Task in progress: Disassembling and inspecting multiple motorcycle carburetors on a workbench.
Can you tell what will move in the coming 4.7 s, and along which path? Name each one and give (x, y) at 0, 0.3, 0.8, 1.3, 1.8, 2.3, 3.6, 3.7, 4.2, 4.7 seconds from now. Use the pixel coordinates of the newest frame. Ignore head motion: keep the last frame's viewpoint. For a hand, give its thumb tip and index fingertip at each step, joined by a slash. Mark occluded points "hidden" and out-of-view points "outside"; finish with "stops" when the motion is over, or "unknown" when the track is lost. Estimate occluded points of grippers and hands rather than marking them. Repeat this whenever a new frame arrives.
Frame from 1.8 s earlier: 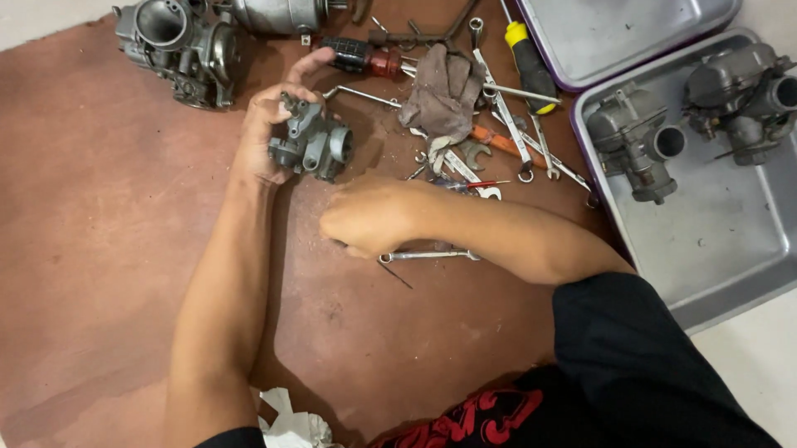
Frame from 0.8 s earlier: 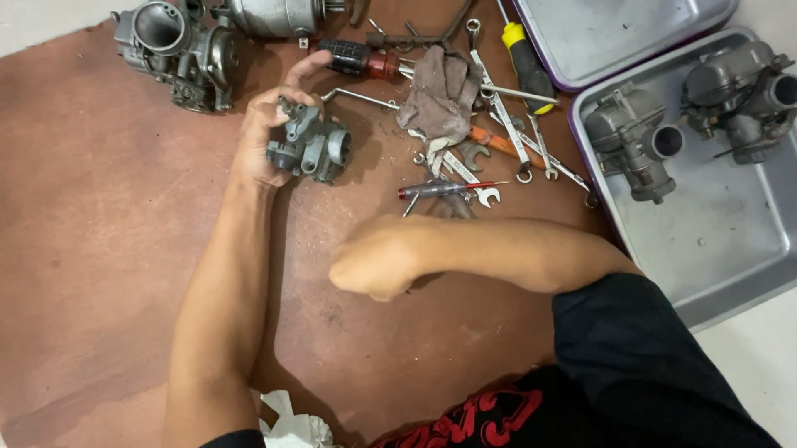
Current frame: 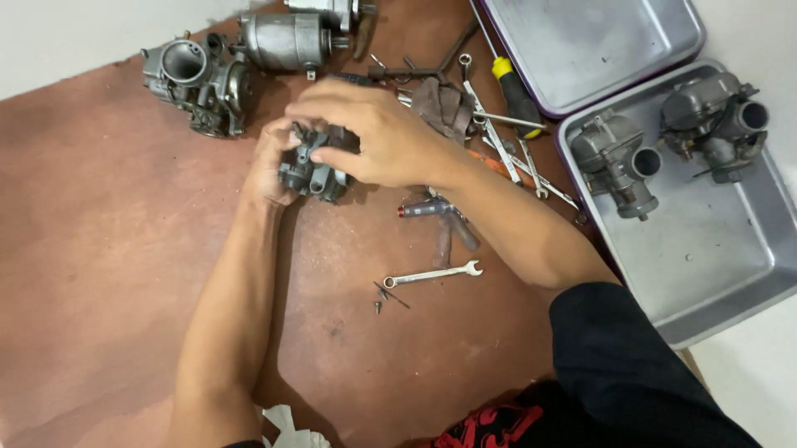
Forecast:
dark-handled screwdriver: hidden (346, 132) (346, 122) (329, 106) (331, 97) (328, 100) (371, 84) (373, 85) (372, 91) hidden
brass slide plunger with rod: hidden hidden hidden hidden hidden hidden (320, 123) (325, 128) (333, 146) hidden
small grey metal cap plate: (306, 143) (310, 139) (305, 134) (291, 127) (286, 119) (285, 117) (314, 67) (318, 72) (319, 102) hidden
left hand: (296, 138)/(315, 127) (309, 122)/(319, 100) (246, 109)/(316, 104) (262, 106)/(317, 96) (267, 103)/(318, 96) (263, 95)/(320, 95) (265, 99)/(320, 117) (265, 99)/(322, 123) (262, 99)/(320, 120) (257, 97)/(343, 126)
right hand: (318, 151)/(290, 113) (316, 150)/(293, 115) (314, 146)/(291, 107) (302, 136)/(276, 97) (302, 136)/(273, 93) (295, 135)/(270, 86) (340, 114)/(307, 55) (344, 116)/(306, 61) (343, 125)/(291, 71) (356, 318)/(336, 320)

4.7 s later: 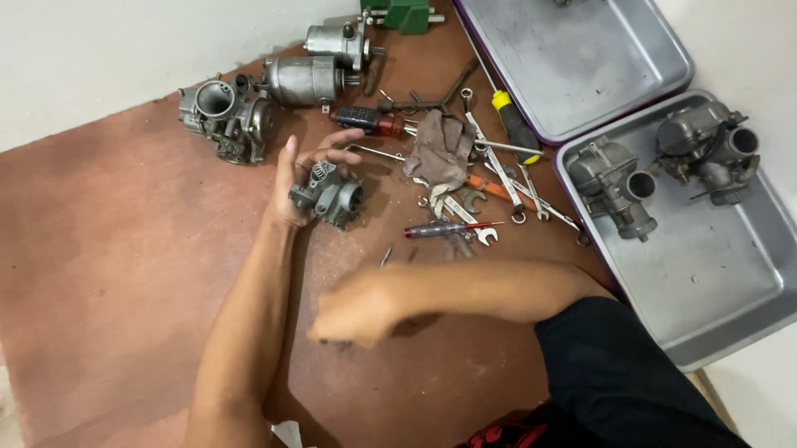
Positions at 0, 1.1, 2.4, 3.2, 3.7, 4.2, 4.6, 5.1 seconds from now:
small grey carburetor body: (327, 194) (330, 195) (330, 195) (330, 198) (333, 191) (331, 195) (333, 192) (344, 194)
dark-handled screwdriver: hidden hidden (318, 317) (336, 171) (363, 136) (350, 283) (341, 131) (295, 169)
small grey metal cap plate: hidden hidden (321, 326) (341, 321) stops
metal coil spring: (319, 172) (322, 172) (321, 173) (324, 163) (326, 154) (354, 233) (373, 286) (373, 286)
left hand: (290, 135)/(362, 159) (291, 135)/(365, 160) (295, 137)/(366, 160) (293, 136)/(343, 150) (292, 134)/(339, 155) (293, 133)/(367, 158) (284, 115)/(329, 158) (323, 138)/(337, 147)
right hand: (370, 335)/(352, 336) (360, 343)/(317, 336) (336, 318)/(316, 318) (329, 168)/(315, 152) (328, 145)/(326, 136) (358, 295)/(364, 277) (336, 166)/(325, 175) (308, 197)/(308, 205)

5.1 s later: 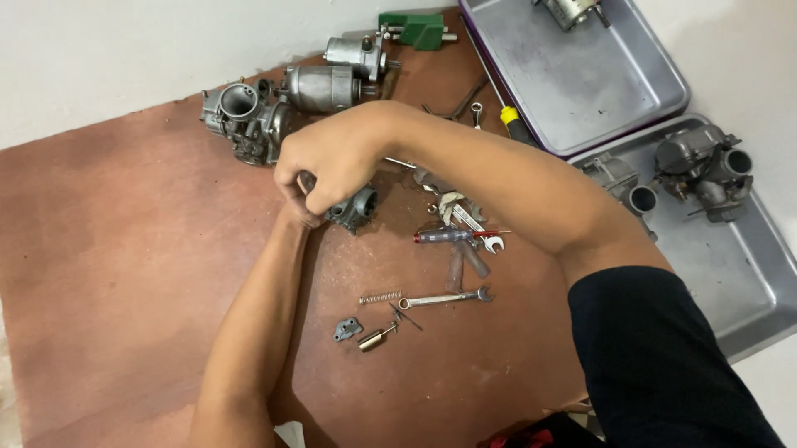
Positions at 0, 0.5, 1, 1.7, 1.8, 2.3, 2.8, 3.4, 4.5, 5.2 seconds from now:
small grey carburetor body: (350, 208) (355, 207) (347, 206) (353, 207) (354, 207) (339, 200) (340, 212) (339, 215) (325, 208) (338, 184)
dark-handled screwdriver: (306, 183) (300, 202) (286, 194) (296, 196) (302, 196) hidden hidden hidden hidden (360, 173)
left hand: (332, 153)/(344, 162) (322, 194)/(342, 201) (315, 234)/(340, 239) (305, 134)/(349, 149) (304, 135)/(350, 150) (296, 144)/(350, 154) (278, 139)/(357, 128) (295, 140)/(360, 141) (315, 142)/(331, 169) (263, 129)/(324, 141)
right hand: (318, 210)/(317, 218) (319, 229)/(324, 231) (307, 225)/(305, 228) (313, 225)/(310, 230) (316, 225)/(316, 228) (356, 217)/(350, 186) (351, 221)/(329, 198) (356, 225)/(326, 207) (350, 200)/(324, 166) (356, 202)/(325, 154)

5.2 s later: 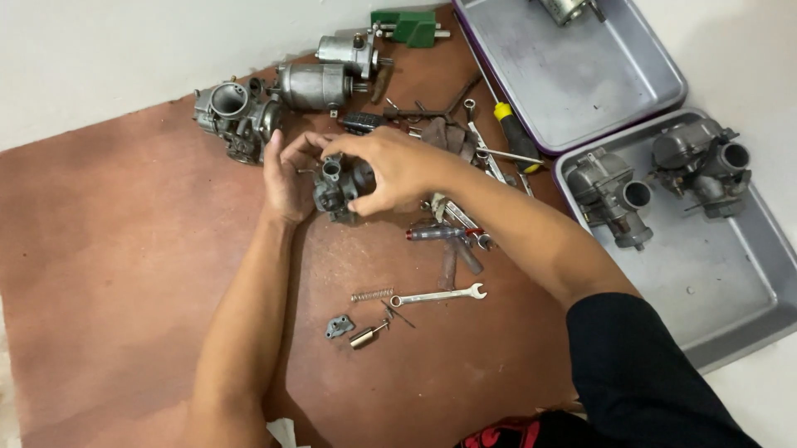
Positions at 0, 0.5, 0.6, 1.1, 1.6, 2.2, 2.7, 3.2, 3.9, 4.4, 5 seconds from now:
small grey carburetor body: (340, 187) (333, 172) (332, 170) (327, 169) (334, 167) (353, 204) (353, 205) (356, 223) (364, 228) stops
dark-handled screwdriver: (362, 175) (362, 137) (365, 131) (359, 159) (362, 161) hidden hidden hidden (384, 129) (371, 134) (359, 135)
left hand: (268, 133)/(327, 145) (317, 175)/(337, 129) (331, 181)/(334, 142) (315, 166)/(323, 142) (238, 121)/(332, 114) (264, 139)/(341, 130) (292, 156)/(357, 148) (294, 156)/(354, 146) (354, 214)/(364, 182) (355, 214)/(370, 183) (358, 218)/(374, 187)
right hand: (358, 204)/(328, 157) (351, 166)/(316, 135) (352, 163)/(326, 126) (343, 200)/(327, 141) (349, 192)/(337, 138) (348, 224)/(346, 179) (357, 210)/(348, 167) (351, 231)/(367, 198) (377, 66)/(389, 104) (361, 79)/(373, 111) (350, 76)/(349, 87)

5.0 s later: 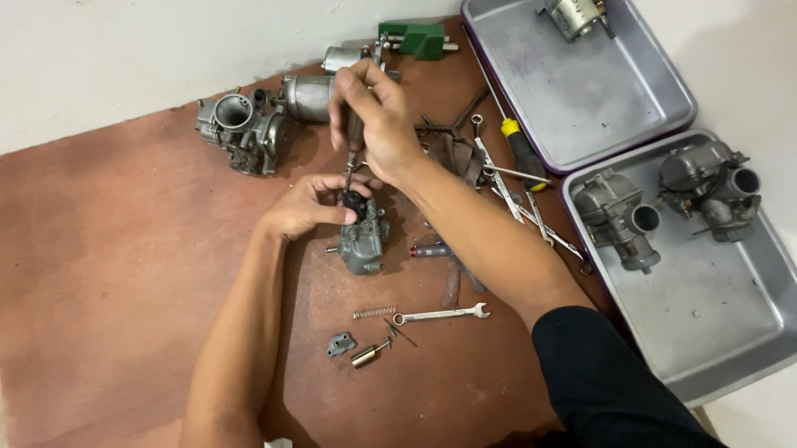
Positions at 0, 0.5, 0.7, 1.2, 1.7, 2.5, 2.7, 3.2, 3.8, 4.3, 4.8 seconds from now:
small grey carburetor body: (362, 235) (363, 235) (374, 238) (387, 246) (390, 248) (392, 248) (390, 245) (388, 240) (393, 231) (419, 201) (423, 205)
dark-handled screwdriver: (354, 139) (340, 175) (341, 188) (314, 139) (316, 147) (302, 164) (312, 161) (318, 155) (336, 150) (329, 168) (323, 205)
left hand: (352, 221)/(367, 190) (345, 218)/(352, 194) (355, 226)/(360, 200) (373, 237)/(368, 202) (383, 236)/(380, 208) (356, 247)/(362, 229) (370, 246)/(369, 212) (365, 251)/(369, 209) (391, 248)/(382, 208) (391, 242)/(387, 213) (389, 241)/(395, 225)
right hand: (345, 80)/(343, 91) (341, 86)/(339, 140) (313, 94)/(319, 143) (277, 118)/(289, 145) (277, 127)/(279, 155) (274, 172)/(274, 146) (284, 168)/(284, 143) (296, 154)/(289, 139) (327, 141)/(310, 143) (308, 165)/(299, 175) (297, 180)/(287, 189)

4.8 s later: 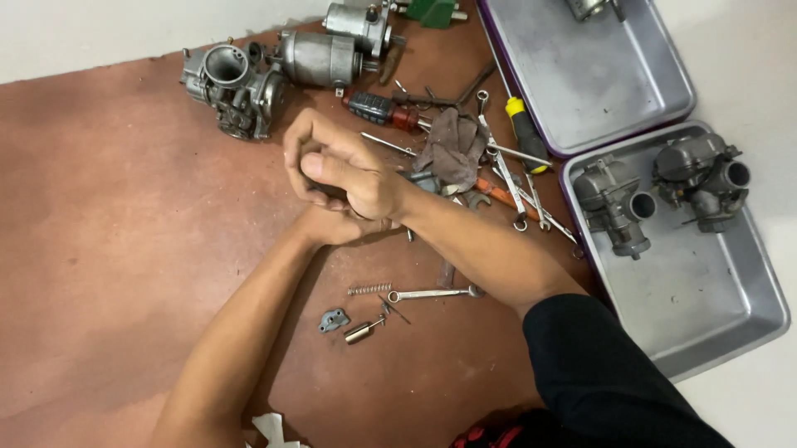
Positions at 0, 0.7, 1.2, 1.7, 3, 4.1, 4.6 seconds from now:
small grey carburetor body: (417, 187) (416, 191) (425, 196) (415, 220) hidden hidden hidden
dark-handled screwdriver: (326, 188) (316, 188) (322, 180) (331, 178) (325, 207) (319, 193) (324, 190)
left hand: (377, 222)/(387, 206) (384, 230)/(377, 210) (389, 218)/(379, 198) (373, 215)/(382, 181) (368, 218)/(373, 206) (370, 233)/(372, 199) (323, 239)/(324, 211)
right hand: (299, 157)/(284, 166) (303, 161)/(294, 185) (287, 204)/(295, 175) (319, 185)/(297, 168) (318, 211)/(285, 203) (331, 200)/(288, 178) (316, 201)/(290, 178)

